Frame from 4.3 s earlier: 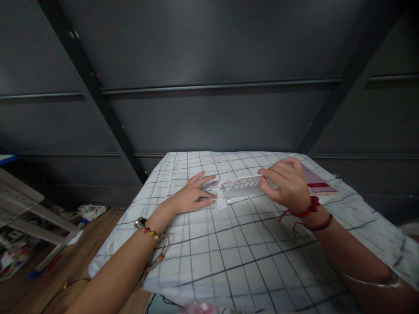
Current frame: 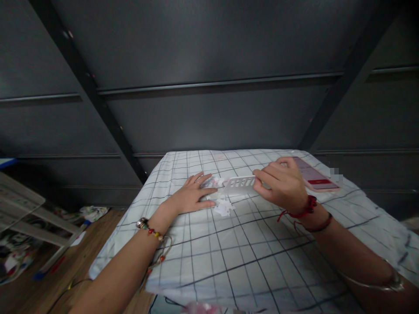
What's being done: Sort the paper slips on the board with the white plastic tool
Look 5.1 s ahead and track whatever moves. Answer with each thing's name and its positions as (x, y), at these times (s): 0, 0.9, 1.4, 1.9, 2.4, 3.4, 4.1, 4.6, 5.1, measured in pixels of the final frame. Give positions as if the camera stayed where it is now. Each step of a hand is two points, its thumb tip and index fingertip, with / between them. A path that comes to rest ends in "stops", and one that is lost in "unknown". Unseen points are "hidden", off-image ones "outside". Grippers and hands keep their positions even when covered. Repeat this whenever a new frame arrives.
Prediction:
white slotted plastic tool: (240, 186) (242, 185) (249, 186) (245, 187) (231, 187) (242, 200) (249, 218) (253, 223) (275, 242)
pile of white paper slips: (224, 208) (224, 208) (224, 208) (224, 208) (224, 208) (228, 218) (238, 241) (239, 249) (239, 243)
left hand: (214, 206)/(218, 191) (214, 206)/(217, 189) (210, 202)/(211, 180) (215, 208)/(218, 194) (202, 206)/(201, 178) (205, 221)/(205, 181) (206, 244)/(208, 201) (203, 256)/(206, 219) (203, 253)/(207, 219)
right hand: (257, 175)/(256, 179) (257, 175)/(256, 178) (264, 174)/(262, 177) (261, 176)/(259, 179) (246, 183)/(241, 182) (257, 189)/(256, 196) (272, 203)/(260, 211) (290, 210)/(266, 213) (320, 231)/(291, 235)

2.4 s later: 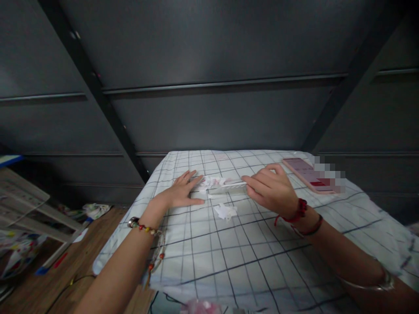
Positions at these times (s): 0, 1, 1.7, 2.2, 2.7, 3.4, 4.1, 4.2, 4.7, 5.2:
white slotted plastic tool: (232, 187) (243, 199) (251, 218) (254, 223) (275, 241) (263, 271) (229, 249) (229, 243) (227, 218) (221, 216)
pile of white paper slips: (225, 211) (229, 217) (238, 238) (239, 245) (240, 240) (233, 250) (229, 252) (229, 254) (229, 245) (229, 245)
left hand: (204, 205)/(202, 178) (206, 220)/(207, 180) (206, 242)/(209, 200) (204, 254)/(207, 218) (204, 252)/(208, 218) (203, 250)/(209, 222) (186, 255)/(191, 223) (185, 255)/(191, 223) (185, 261)/(191, 223) (184, 263)/(191, 222)
right hand: (247, 183)/(243, 182) (258, 189)/(257, 197) (273, 203)/(261, 211) (291, 210)/(267, 213) (321, 231)/(292, 235) (315, 255)/(296, 272) (264, 234)/(245, 243) (264, 228)/(242, 236) (255, 207)/(235, 211) (252, 204)/(233, 206)

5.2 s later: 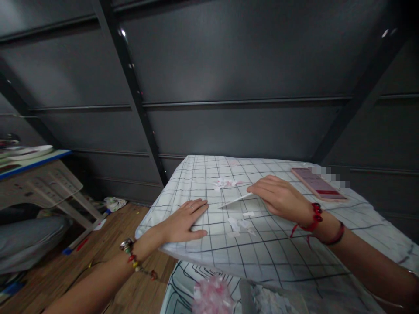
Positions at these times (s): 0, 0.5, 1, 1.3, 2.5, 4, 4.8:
white slotted plastic tool: (238, 200) (237, 190) (240, 186) (255, 197) (266, 234) (330, 261) (334, 270)
pile of white paper slips: (241, 225) (241, 225) (241, 225) (241, 225) (262, 248) hidden hidden
right hand: (261, 192)/(247, 193) (260, 188)/(245, 187) (266, 185)/(251, 182) (287, 196)/(266, 193) (284, 214)/(276, 222) (373, 258)/(348, 260) (388, 270)/(350, 263)

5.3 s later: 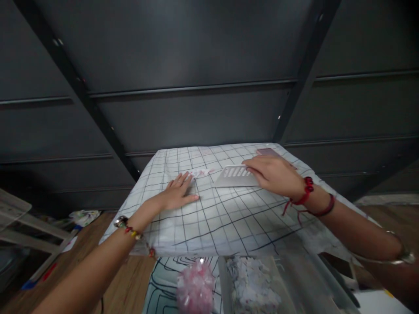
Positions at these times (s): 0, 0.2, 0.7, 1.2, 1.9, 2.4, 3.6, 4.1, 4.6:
white slotted plastic tool: (236, 176) (215, 167) (216, 162) (212, 166) (215, 165) (214, 167) (216, 164) (217, 162) (214, 167)
left hand: (199, 197)/(192, 177) (193, 186)/(181, 168) (194, 189)/(183, 169) stops
right hand: (250, 169)/(242, 168) (232, 159)/(222, 159) (229, 160)/(218, 156) (229, 164)/(217, 162) (232, 162)/(221, 161) (231, 164)/(220, 164) (232, 162)/(223, 161) (232, 159)/(224, 158) (229, 164)/(220, 165)

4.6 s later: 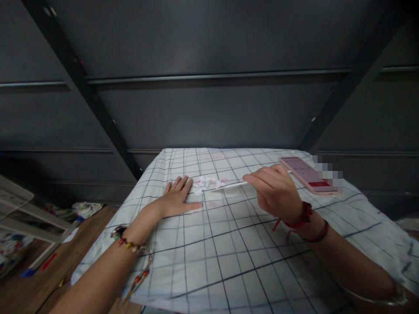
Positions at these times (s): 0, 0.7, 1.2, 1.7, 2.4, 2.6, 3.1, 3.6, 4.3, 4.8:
white slotted plastic tool: (234, 184) (233, 187) (230, 198) (235, 190) (235, 205) (235, 222) (230, 237) (212, 254) outside outside
few pink paper slips: (211, 204) (211, 204) (213, 209) (220, 216) (220, 216) (219, 218) hidden hidden (197, 303) outside
right hand: (258, 184)/(243, 183) (256, 186)/(242, 186) (252, 193)/(237, 193) (254, 183)/(246, 185) (254, 205)/(250, 206) (258, 223)/(247, 221) (266, 246)/(247, 236) (246, 266)/(227, 252) outside unknown

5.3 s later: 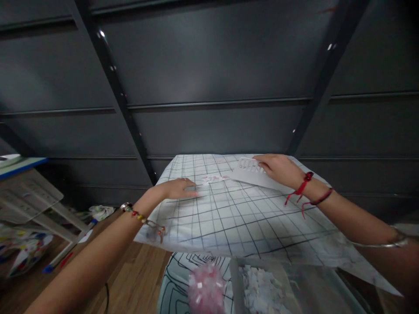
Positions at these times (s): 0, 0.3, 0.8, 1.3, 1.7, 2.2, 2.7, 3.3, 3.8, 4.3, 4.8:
white slotted plastic tool: (250, 172) (242, 166) (233, 172) (235, 173) (237, 170) (237, 170) (240, 168) (237, 171) (237, 169) (230, 171) (233, 172)
left hand: (199, 195)/(197, 190) (214, 180)/(208, 167) (217, 191)/(211, 169) (217, 191)/(211, 171) (217, 190)/(213, 172) (217, 191)/(217, 174) (217, 191)/(218, 176) (217, 191)/(218, 176) (216, 192)/(212, 171) (214, 193)/(209, 171) (215, 193)/(208, 171)
right hand: (260, 163)/(252, 161) (252, 160)/(242, 157) (251, 168)/(240, 169) (251, 170)/(240, 170) (255, 168)/(244, 166) (254, 167)/(244, 167) (255, 165)/(246, 164) (253, 169)/(243, 168) (253, 168)/(241, 166) (240, 170)/(233, 168) (251, 169)/(239, 170)

